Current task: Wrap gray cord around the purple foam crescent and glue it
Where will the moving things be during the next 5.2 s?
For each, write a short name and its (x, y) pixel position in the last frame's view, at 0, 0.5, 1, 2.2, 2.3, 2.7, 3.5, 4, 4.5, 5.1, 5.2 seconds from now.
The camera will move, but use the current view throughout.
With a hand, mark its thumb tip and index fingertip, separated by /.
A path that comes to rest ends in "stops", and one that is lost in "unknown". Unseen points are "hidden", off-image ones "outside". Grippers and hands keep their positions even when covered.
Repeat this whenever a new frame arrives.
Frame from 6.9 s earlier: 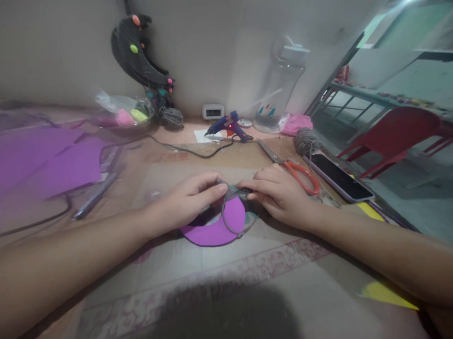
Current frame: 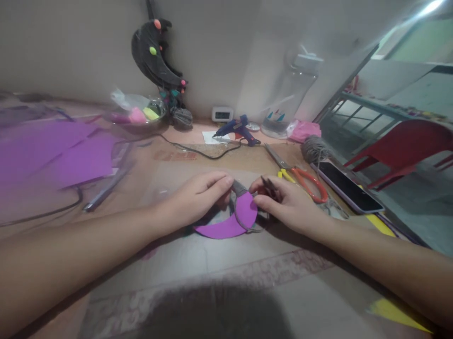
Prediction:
purple foam crescent with gray cord: (236, 222) (235, 223) (232, 224) (231, 226) (232, 226) (231, 226) (233, 226) (231, 228) (232, 227) (231, 230) (231, 231)
small dark metal thread snips: (269, 187) (268, 199) (264, 198) (251, 196) (252, 196) (251, 196) (251, 195) (250, 197) (253, 194) (251, 198) (251, 198)
left hand: (235, 180)/(228, 203) (240, 191)/(234, 200) (237, 189)/(232, 200) (234, 191)/(233, 201) (234, 191)/(234, 202) (233, 192)/(233, 202) (235, 192)/(233, 201) (235, 194)/(233, 202) stops
right hand: (252, 198)/(252, 198) (250, 202)/(256, 212) (266, 187)/(249, 180) (257, 202)/(245, 192) (257, 201)/(245, 192) (256, 201)/(244, 192) (257, 201)/(245, 191) (255, 203)/(245, 193) (259, 200)/(246, 191) (256, 204)/(244, 193) (255, 205)/(244, 194)

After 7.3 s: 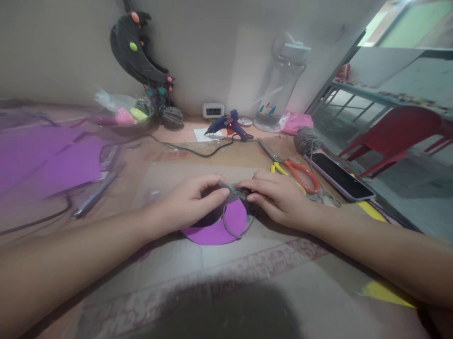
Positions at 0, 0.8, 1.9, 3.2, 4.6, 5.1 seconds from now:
purple foam crescent with gray cord: (226, 227) (226, 227) (222, 236) (222, 236) (226, 231) (228, 238)
small dark metal thread snips: (245, 192) (246, 192) (241, 198) (241, 199) (253, 205) (253, 214)
right hand: (248, 198)/(237, 189) (250, 197)/(237, 190) (245, 203)/(236, 194) (245, 203)/(235, 195) (249, 208)/(240, 197) (255, 202)/(239, 208)

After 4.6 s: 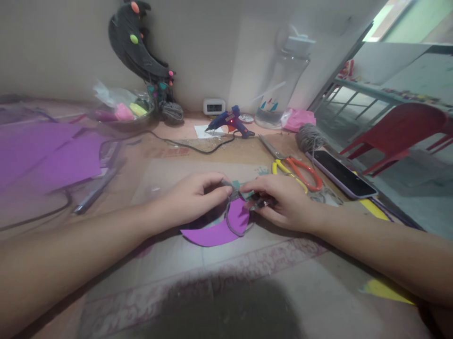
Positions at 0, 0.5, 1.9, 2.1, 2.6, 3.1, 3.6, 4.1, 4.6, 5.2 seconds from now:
small dark metal thread snips: (255, 202) (255, 211) (244, 193) (244, 193) (244, 193) (257, 196) (261, 196) (247, 190) (245, 192) (245, 194)
right hand: (250, 205)/(241, 194) (257, 199)/(240, 205) (243, 200)/(242, 190) (243, 201)/(241, 190) (245, 200)/(242, 190) (244, 206)/(247, 199) (246, 202)/(247, 199) (250, 194)/(242, 185) (246, 198)/(242, 186) (246, 200)/(241, 190)

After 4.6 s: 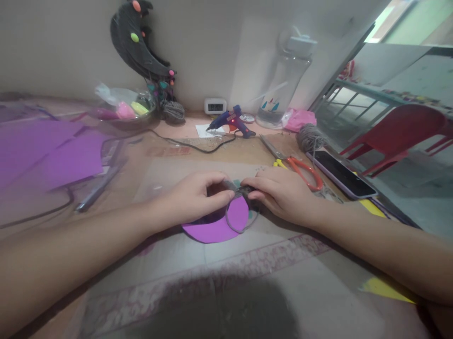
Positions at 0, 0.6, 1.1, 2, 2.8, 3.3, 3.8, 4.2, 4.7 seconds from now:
small dark metal thread snips: (246, 191) (247, 193) (247, 191) (244, 195) (244, 195) (245, 195) (244, 195) (245, 195) (260, 192)
right hand: (247, 197)/(243, 186) (248, 199)/(242, 190) (248, 197)/(242, 187) (248, 202)/(243, 193) (246, 201)/(240, 191) (247, 201)/(240, 190) (247, 202)/(240, 191) (245, 201)/(241, 193) (244, 197)/(251, 204)

